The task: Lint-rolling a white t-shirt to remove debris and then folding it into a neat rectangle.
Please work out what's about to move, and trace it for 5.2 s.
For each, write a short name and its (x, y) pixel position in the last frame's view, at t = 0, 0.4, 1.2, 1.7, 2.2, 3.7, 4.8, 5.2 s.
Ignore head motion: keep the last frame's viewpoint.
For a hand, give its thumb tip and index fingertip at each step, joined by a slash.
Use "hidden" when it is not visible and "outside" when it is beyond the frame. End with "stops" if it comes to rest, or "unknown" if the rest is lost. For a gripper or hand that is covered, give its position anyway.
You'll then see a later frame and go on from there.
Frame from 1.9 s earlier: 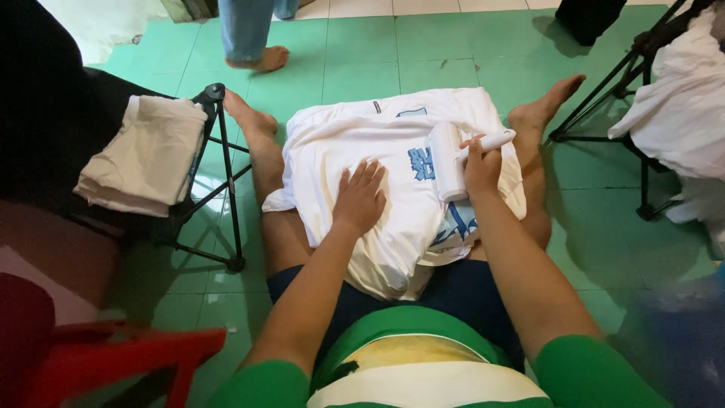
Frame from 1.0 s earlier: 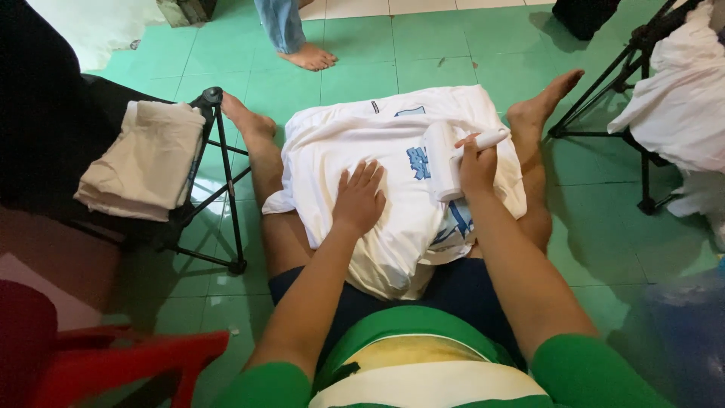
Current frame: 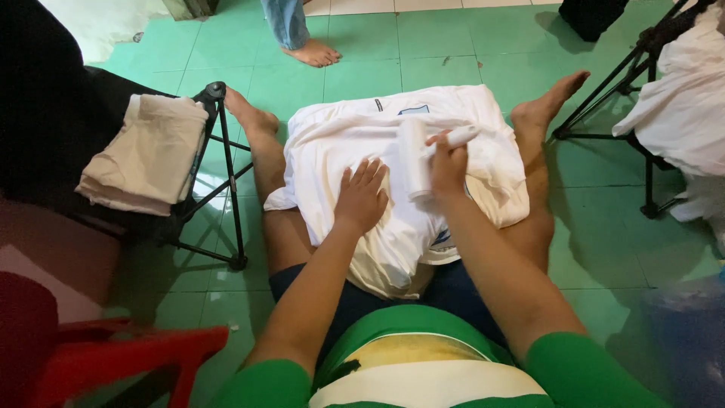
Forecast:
white lint roller: (421, 155) (438, 160) (442, 154) (441, 162) (456, 159) (452, 156) (444, 156) (414, 170)
right hand: (444, 136)/(439, 138) (458, 142)/(453, 143) (467, 130)/(462, 133) (457, 142)/(452, 149) (483, 137)/(471, 146) (478, 136)/(471, 143) (467, 133)/(463, 137) (430, 148)/(425, 153)

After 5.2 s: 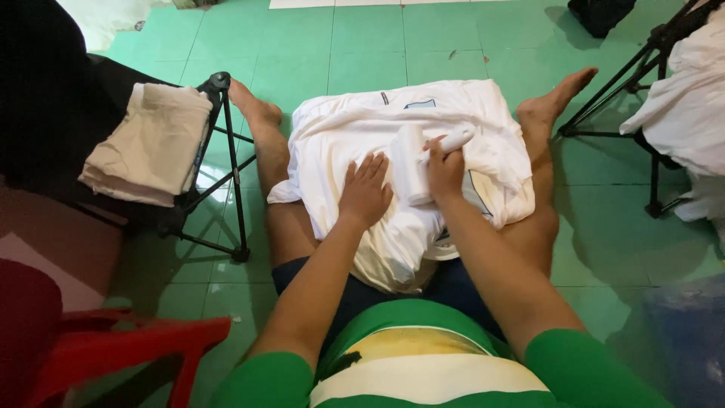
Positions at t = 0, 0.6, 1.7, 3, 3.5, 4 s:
white lint roller: (419, 162) (464, 150) (412, 164) (460, 156) (451, 154) (416, 160)
right hand: (436, 140)/(431, 145) (490, 129)/(481, 138) (432, 145)/(427, 149) (489, 135)/(479, 142) (475, 133)/(466, 138) (434, 139)/(429, 144)

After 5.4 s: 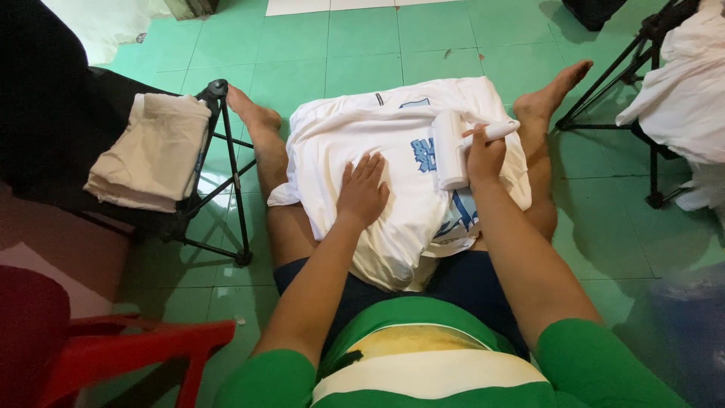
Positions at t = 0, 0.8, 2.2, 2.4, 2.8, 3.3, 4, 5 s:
white lint roller: (457, 147) (435, 154) (457, 153) (456, 153) (441, 147) (426, 156) (458, 151) (604, 221)
right hand: (480, 126)/(471, 135) (450, 138)/(449, 138) (478, 129)/(470, 138) (480, 128)/(470, 138) (460, 125)/(454, 131) (447, 135)/(442, 141) (479, 126)/(469, 135) (617, 196)/(633, 200)

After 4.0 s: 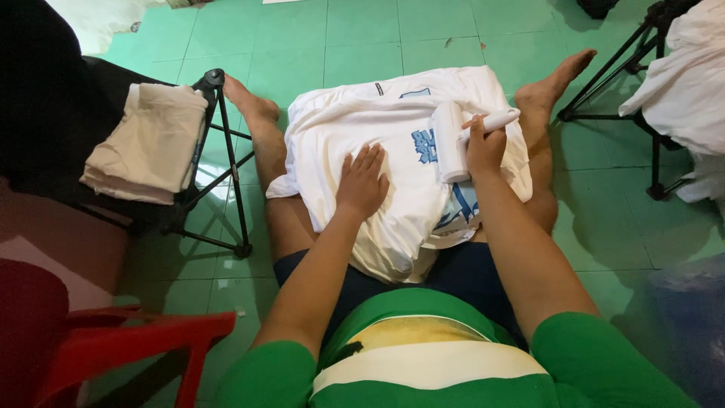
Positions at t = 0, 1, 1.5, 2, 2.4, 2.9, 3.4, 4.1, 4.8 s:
white lint roller: (458, 139) (610, 214) (548, 236) stops
white t-shirt with blue print: (389, 175) (387, 177) (387, 177) (384, 177) (362, 213) (381, 240) (478, 219) (409, 191) (369, 145)
left hand: (385, 176)/(382, 153) (385, 175)/(382, 150) (384, 175)/(381, 150) (386, 174)/(382, 150) (352, 165)/(344, 154) (374, 213)/(390, 218) (351, 182)/(383, 169) (330, 189)/(323, 141) (116, 115)/(125, 99)
right hand: (479, 116)/(469, 126) (618, 187)/(634, 192) (566, 189)/(568, 186) (436, 121)/(437, 118) (366, 233)/(368, 228) (410, 220)/(379, 213) (606, 217)/(605, 223) (555, 107)/(556, 111) (632, 18)/(632, 25)

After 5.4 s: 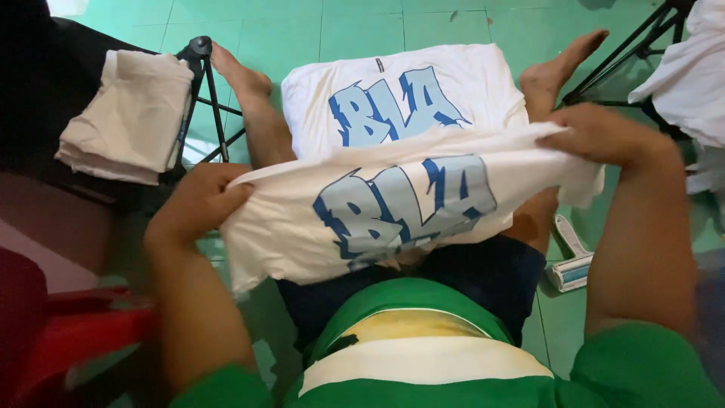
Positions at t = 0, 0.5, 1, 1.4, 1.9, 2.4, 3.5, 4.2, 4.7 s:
white t-shirt with blue print: (402, 204) (396, 138) (393, 144) (394, 150) (404, 156) (404, 163) (402, 168) stops
left hand: (249, 187)/(244, 201) (227, 65)/(258, 46) (344, 183)/(328, 157) (337, 218)/(328, 211) (278, 204)/(283, 202) (305, 246)/(308, 243) (297, 206)/(292, 209) (313, 71)/(291, 67) (247, 76)/(226, 50)
right hand: (539, 139)/(548, 145) (521, 41)/(518, 30) (474, 148)/(489, 118) (488, 196)/(501, 187) (559, 159)/(557, 165) (512, 223)/(509, 220) (526, 173)/(529, 173) (476, 70)/(484, 49) (537, 44)/(531, 50)

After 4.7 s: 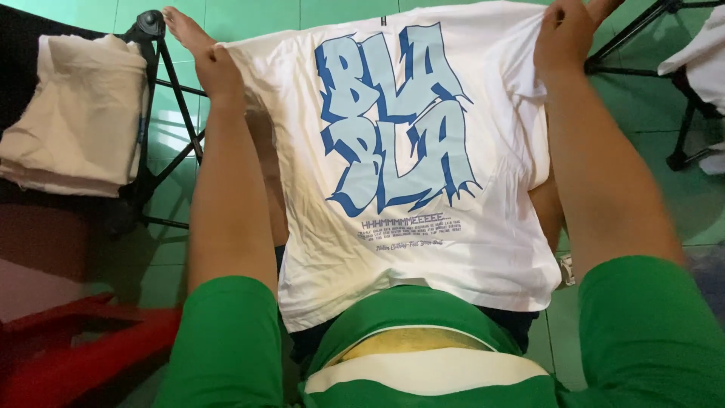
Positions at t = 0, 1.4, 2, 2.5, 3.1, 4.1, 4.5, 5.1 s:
white t-shirt with blue print: (399, 164) (401, 166) (401, 164) (400, 164) (402, 165) (418, 214) (412, 196) (404, 129)
left hand: (215, 61)/(184, 31) (289, 289)/(279, 271) (305, 329)/(305, 294) (274, 270)/(277, 266) (274, 288)/(278, 276) (240, 339)/(250, 326) (217, 249)/(217, 228) (244, 58)/(230, 82)
right hand: (557, 7)/(550, 15) (530, 252)/(538, 256) (531, 280)/(534, 253) (562, 243)/(547, 234) (534, 286)/(514, 240) (608, 255)/(597, 257) (621, 181)/(617, 185) (550, 34)/(544, 37)

